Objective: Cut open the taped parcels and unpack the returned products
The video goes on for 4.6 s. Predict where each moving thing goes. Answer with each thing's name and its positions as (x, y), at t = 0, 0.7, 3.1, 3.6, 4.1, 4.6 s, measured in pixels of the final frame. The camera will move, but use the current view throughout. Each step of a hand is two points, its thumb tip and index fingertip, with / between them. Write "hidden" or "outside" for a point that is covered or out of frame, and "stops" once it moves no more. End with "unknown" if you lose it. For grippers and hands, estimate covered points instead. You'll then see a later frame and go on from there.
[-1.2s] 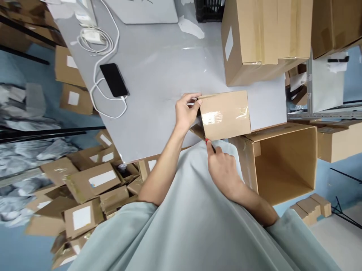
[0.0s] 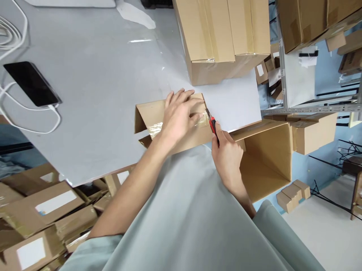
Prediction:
small taped cardboard parcel: (173, 124) (165, 131) (113, 131) (99, 151) (119, 144) (119, 134)
red and black utility knife: (213, 124) (210, 127) hidden (205, 124) stops
right hand: (217, 137)/(216, 124) (214, 140)/(214, 124) (170, 114)/(177, 107) (178, 122)/(187, 118) (176, 121)/(186, 114) (178, 116)/(181, 105)

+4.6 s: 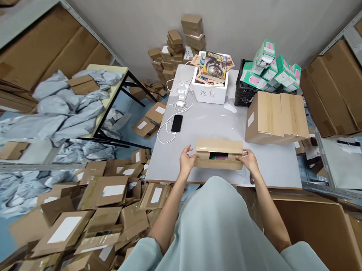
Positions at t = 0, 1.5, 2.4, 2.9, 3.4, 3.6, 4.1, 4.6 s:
left hand: (196, 154)/(191, 145) (202, 166)/(199, 157) (218, 155)/(215, 153) (216, 154)/(213, 154) unknown
right hand: (238, 156)/(241, 150) (235, 161)/(235, 157) (220, 161)/(222, 156) unknown

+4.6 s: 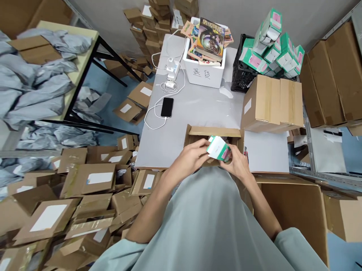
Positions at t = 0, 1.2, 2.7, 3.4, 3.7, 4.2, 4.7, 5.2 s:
green and white product box: (218, 149) (213, 155) (211, 157) (213, 156) (214, 156) (224, 161) stops
left hand: (213, 154)/(218, 156) (207, 168)/(208, 166) (206, 164)/(202, 155) (200, 153)/(201, 141) (195, 148)/(202, 145) (203, 153)/(205, 153) (199, 157)/(199, 162) (197, 160)/(195, 167)
right hand: (222, 160)/(224, 145) (224, 168)/(222, 150) (223, 168)/(218, 152) (227, 168)/(223, 153) (226, 168)/(223, 155) (225, 172)/(224, 163) (228, 174)/(221, 173) (224, 175)/(218, 177)

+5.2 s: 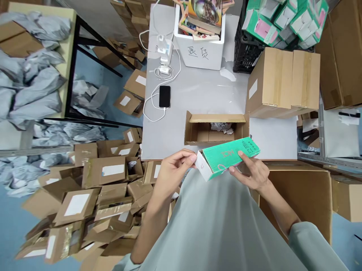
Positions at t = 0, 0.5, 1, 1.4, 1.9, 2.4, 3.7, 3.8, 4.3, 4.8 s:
green and white product box: (227, 157) (222, 150) (212, 141) (209, 135) (202, 135) (199, 128) (184, 132) (185, 131) (192, 131) (208, 128)
left hand: (198, 155)/(198, 161) (199, 145)/(199, 137) (210, 120)/(205, 114) (205, 114)/(203, 109) (194, 112)/(196, 109) (178, 104)/(183, 101) (174, 118)/(176, 110) (175, 118)/(176, 107) (184, 113)/(184, 100) (203, 112)/(199, 105)
right hand: (230, 167)/(223, 171) (225, 160)/(223, 148) (217, 143)/(220, 128) (209, 155)/(218, 133) (207, 153)/(207, 135) (205, 150)/(207, 134) (196, 143)/(187, 141) (197, 142)/(186, 142) (201, 150)/(200, 145) (222, 145)/(216, 138)

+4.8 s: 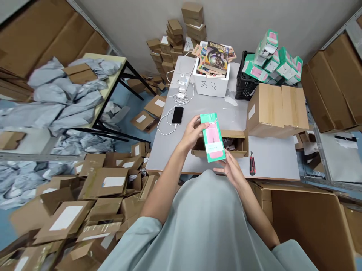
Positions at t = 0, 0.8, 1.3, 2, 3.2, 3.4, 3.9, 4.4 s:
green and white product box: (213, 137) (226, 141) (231, 140) (223, 141) (224, 143) (223, 146) (225, 144) (219, 143)
left hand: (210, 123)/(207, 119) (221, 122)/(216, 127) (220, 119)/(217, 116) (221, 125)/(217, 118) (228, 128)/(222, 120) (228, 133)/(224, 125) (230, 136)/(224, 127) (221, 124)/(215, 118)
right hand: (223, 152)/(219, 147) (231, 158)/(233, 145) (236, 155)/(233, 147) (232, 158)/(229, 147) (222, 161)/(227, 142) (223, 167)/(225, 144) (227, 161)/(229, 138) (227, 157)/(219, 145)

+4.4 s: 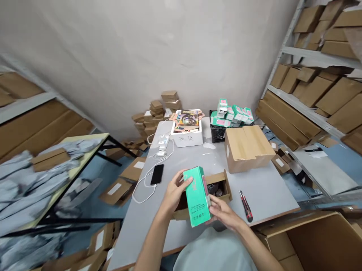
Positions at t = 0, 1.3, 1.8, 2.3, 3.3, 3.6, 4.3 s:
small taped cardboard parcel: (204, 196) (204, 196) (204, 196) (204, 196) (198, 210) (155, 260) hidden
green and white product box: (197, 196) (240, 114) (234, 106) stops
left hand: (195, 176)/(192, 170) (237, 124)/(232, 121) (234, 108)/(232, 109) (226, 132)/(224, 130) (160, 241)/(169, 240) outside unknown
right hand: (208, 209)/(201, 196) (241, 124)/(238, 123) unknown

